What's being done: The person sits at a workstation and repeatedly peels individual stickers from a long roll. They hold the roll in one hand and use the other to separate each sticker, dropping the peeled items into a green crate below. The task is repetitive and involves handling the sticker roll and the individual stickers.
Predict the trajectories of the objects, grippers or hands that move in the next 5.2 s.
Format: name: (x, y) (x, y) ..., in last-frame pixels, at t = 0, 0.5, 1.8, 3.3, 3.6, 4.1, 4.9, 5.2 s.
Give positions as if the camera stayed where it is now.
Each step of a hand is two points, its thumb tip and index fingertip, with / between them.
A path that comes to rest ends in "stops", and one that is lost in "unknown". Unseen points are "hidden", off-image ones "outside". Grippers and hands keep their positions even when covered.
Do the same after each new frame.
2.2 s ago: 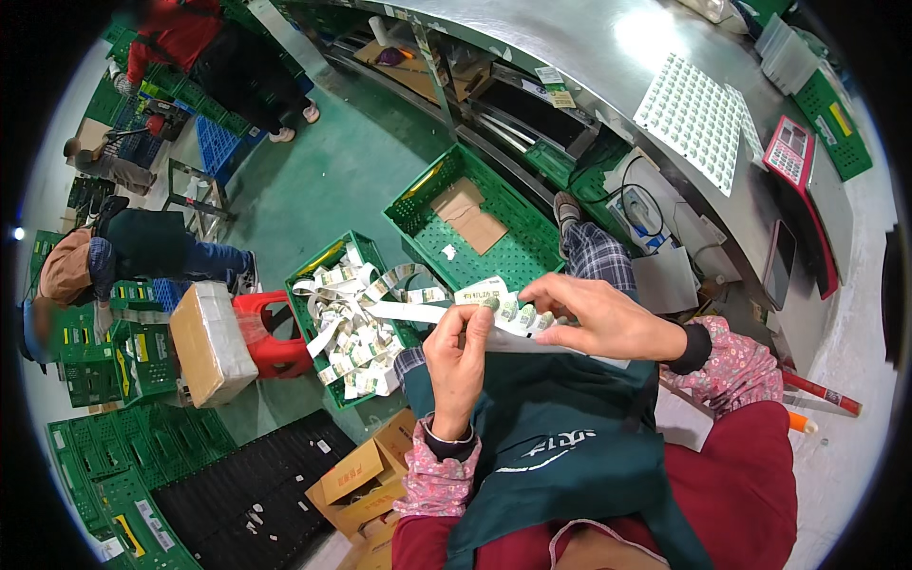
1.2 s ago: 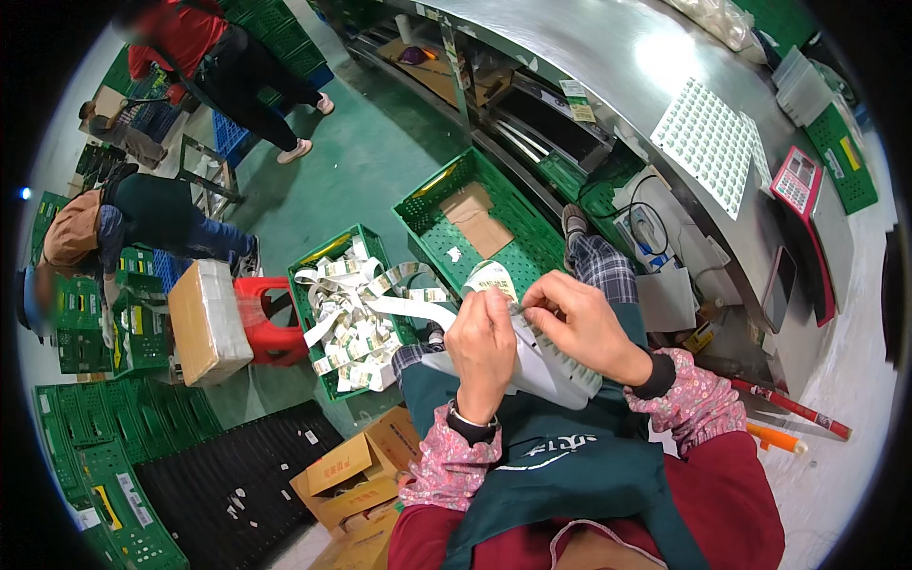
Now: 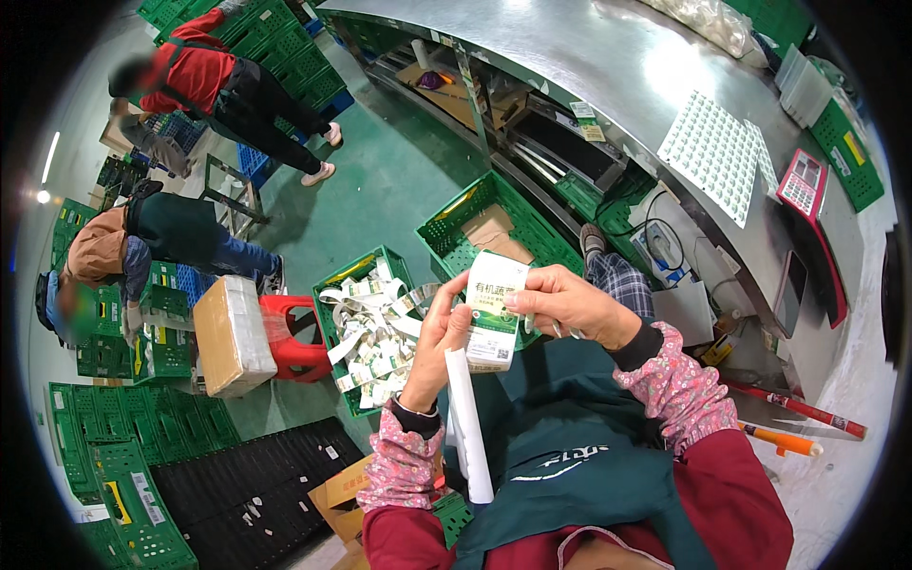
long strip of green and white product labels: (493, 306) (507, 309) (495, 274) (493, 275) (500, 271) (505, 288) (500, 275) (508, 243)
nearly empty white sticker backing sheet: (467, 425) (464, 435) (477, 418) (485, 420) (484, 420) (477, 414) (490, 429) (491, 401)
left hand: (469, 303)/(476, 274) (499, 330)/(496, 292) (490, 290)/(499, 313) (491, 277)/(500, 315) (504, 278)/(509, 290) (493, 275)/(508, 302) (510, 291)/(499, 316) (506, 267)/(500, 257)
right hand: (510, 298)/(508, 312) (526, 334)/(528, 334) (528, 257)/(530, 252) (518, 296)/(514, 280) (522, 266)/(524, 249) (535, 294)/(524, 257) (526, 300)/(513, 267) (519, 254)/(521, 207)

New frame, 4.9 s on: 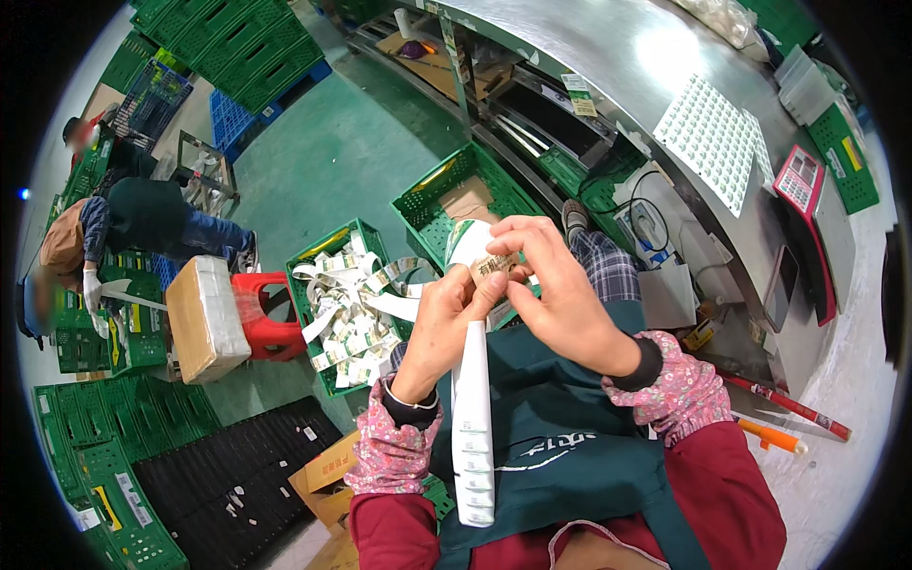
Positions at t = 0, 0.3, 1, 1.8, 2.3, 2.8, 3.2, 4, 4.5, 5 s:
long strip of green and white product labels: (483, 256) (492, 222) (379, 214) (423, 237) (457, 221) (453, 228) (467, 243) (494, 234) (481, 265) (492, 237)
nearly empty white sticker backing sheet: (472, 422) (472, 392) (485, 323) (504, 348) (502, 350) (522, 373) (507, 366) (514, 403) (502, 402) (509, 413)
left hand: (493, 274)/(480, 300) (490, 247)/(482, 235) (350, 216)/(368, 217) (440, 250)/(435, 271) (480, 255)/(468, 267) (456, 230)/(446, 239) (450, 242)/(457, 241) (502, 287)/(497, 275) (461, 266)/(480, 281) (484, 276)/(486, 260)
right hand: (511, 284)/(498, 248) (505, 234)/(508, 182) (537, 314)/(540, 300) (532, 332)/(533, 315) (506, 311)/(509, 295) (519, 332)/(510, 317) (523, 256)/(529, 259) (521, 259)/(532, 263) (516, 285)/(517, 264) (511, 242)/(524, 250)

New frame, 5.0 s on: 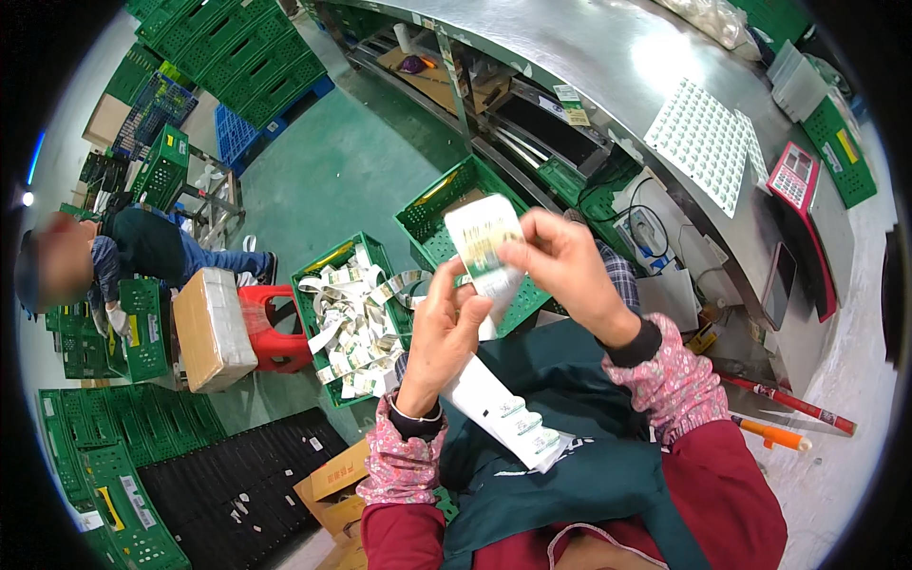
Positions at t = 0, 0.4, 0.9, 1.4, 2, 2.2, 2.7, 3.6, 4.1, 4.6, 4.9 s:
long strip of green and white product labels: (486, 245) (472, 274) (482, 253) (420, 261) (417, 260) (448, 267) (456, 259) (460, 267) (501, 249) (490, 270) (484, 265)
nearly empty white sticker backing sheet: (506, 413) (500, 402) (523, 394) (490, 339) (508, 340) (501, 351) (494, 354) (518, 395) (520, 384) (538, 381) (537, 385)
left hand: (479, 282)/(482, 267) (452, 270)/(476, 290) (477, 272)/(472, 261) (426, 259)/(420, 252) (441, 263)/(433, 264) (471, 275)/(460, 260) (481, 267)/(469, 261) (446, 270)/(466, 287) (508, 297)/(501, 305) (465, 272)/(484, 288) (469, 281)/(477, 279)
right hand: (503, 249)/(516, 256) (501, 296)/(495, 264) (498, 271)/(508, 220) (537, 328)/(532, 299) (512, 319)/(521, 315) (516, 318)/(511, 289) (514, 315)/(513, 305) (486, 298)/(501, 280) (517, 244)/(519, 242) (515, 302)/(520, 282) (512, 289)/(517, 269)

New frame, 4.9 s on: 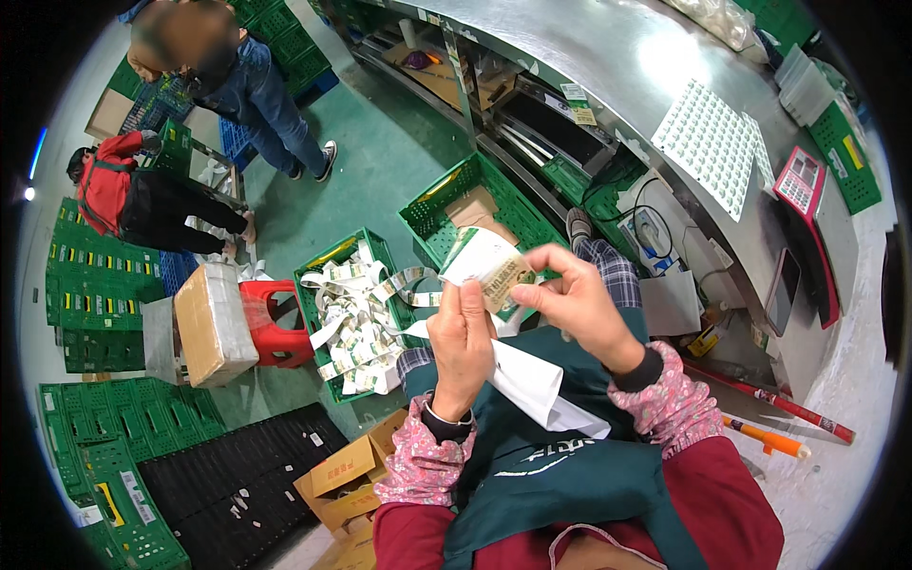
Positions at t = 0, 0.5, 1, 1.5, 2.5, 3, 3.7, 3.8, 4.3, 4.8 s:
long strip of green and white product labels: (487, 266) (505, 270) (500, 273) (480, 219) (413, 197) (446, 214) (523, 239) (534, 252) (512, 242) (444, 229)
nearly empty white sticker backing sheet: (539, 389) (533, 396) (538, 405) (540, 348) hidden hidden hidden hidden hidden hidden
full sheet of round green stickers: (705, 145) (705, 145) (705, 145) (705, 145) (707, 146) (714, 146) (667, 192) (627, 262) (596, 328) (574, 291)
left hand: (472, 283)/(480, 281) (489, 284)/(501, 305) (491, 293)/(498, 301) (472, 230)/(472, 221) (406, 209)/(379, 188) (431, 222)/(422, 200) (510, 226)/(528, 240) (524, 229)/(544, 256) (551, 277)/(557, 277) (506, 277)/(485, 241)
right hand: (516, 291)/(521, 271) (535, 267)/(528, 230) (524, 287)/(525, 239) (554, 351)/(545, 317) (682, 199)/(695, 187) (699, 196)/(703, 194) (662, 301)/(662, 287) (632, 356)/(629, 344) (647, 296)/(656, 271) (634, 257)/(636, 240)

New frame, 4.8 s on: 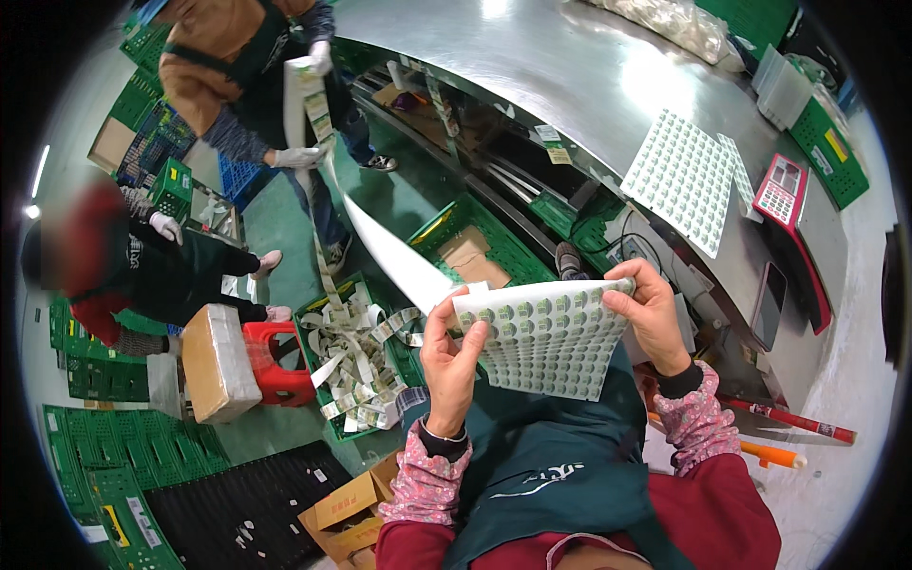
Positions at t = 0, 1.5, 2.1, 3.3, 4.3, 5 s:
long strip of green and white product labels: (425, 282) (431, 309) (449, 327) (450, 341) (443, 332) (467, 339)
full sheet of round green stickers: (546, 335) (482, 350) (499, 351) (501, 357) (492, 362) (513, 375)
left hand: (484, 323)/(464, 291) (445, 360)/(437, 348) (448, 363)/(447, 355) (452, 367)/(448, 360) (472, 389)/(462, 381) (482, 387)/(472, 382)
right hand: (606, 296)/(608, 278) (569, 309)/(569, 302) (571, 313)/(574, 318) (567, 336)/(570, 326) (555, 373)/(564, 358) (555, 375)/(556, 360)

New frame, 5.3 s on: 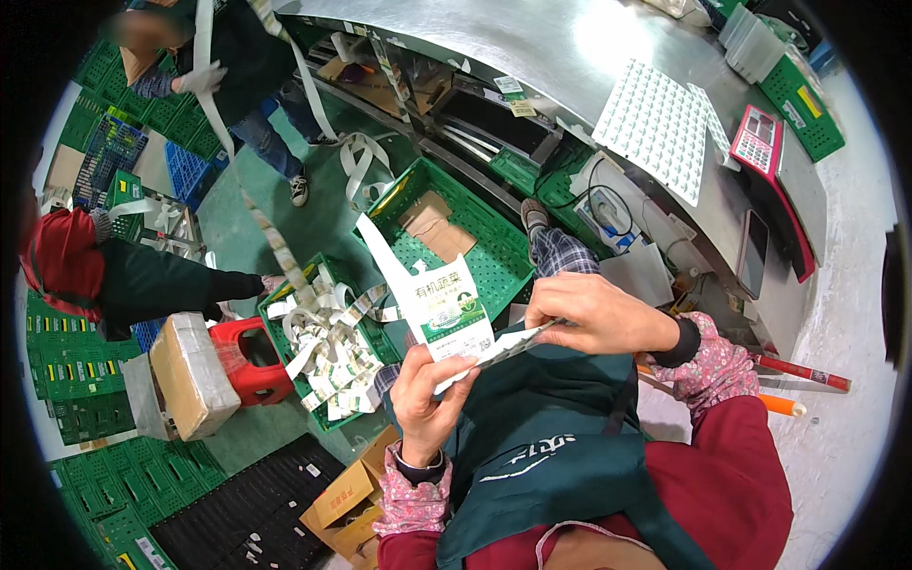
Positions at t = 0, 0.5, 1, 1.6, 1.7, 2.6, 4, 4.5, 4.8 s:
long strip of green and white product labels: (449, 306) (468, 302) (451, 299) (433, 296) (437, 295) (453, 289) (457, 278) (452, 283) (406, 288)
full sheet of round green stickers: (502, 348) (516, 358) (517, 340) (517, 325) (513, 331) (510, 334) (510, 344) (525, 389) (480, 371)
left hand: (475, 368)/(466, 358) (484, 357)/(476, 349) (471, 350)/(458, 343) (456, 343)/(446, 339) (459, 344)/(450, 339) (470, 336)/(463, 332) (484, 313)/(475, 320) (443, 294)/(459, 319) (388, 314)/(395, 336)
right hand: (540, 344)/(539, 326) (536, 350)/(543, 334) (563, 336)/(561, 308) (564, 322)/(557, 303) (565, 323)/(556, 306) (552, 328)/(552, 307) (502, 306)/(503, 295) (486, 323)/(477, 313) (522, 308)/(529, 305)

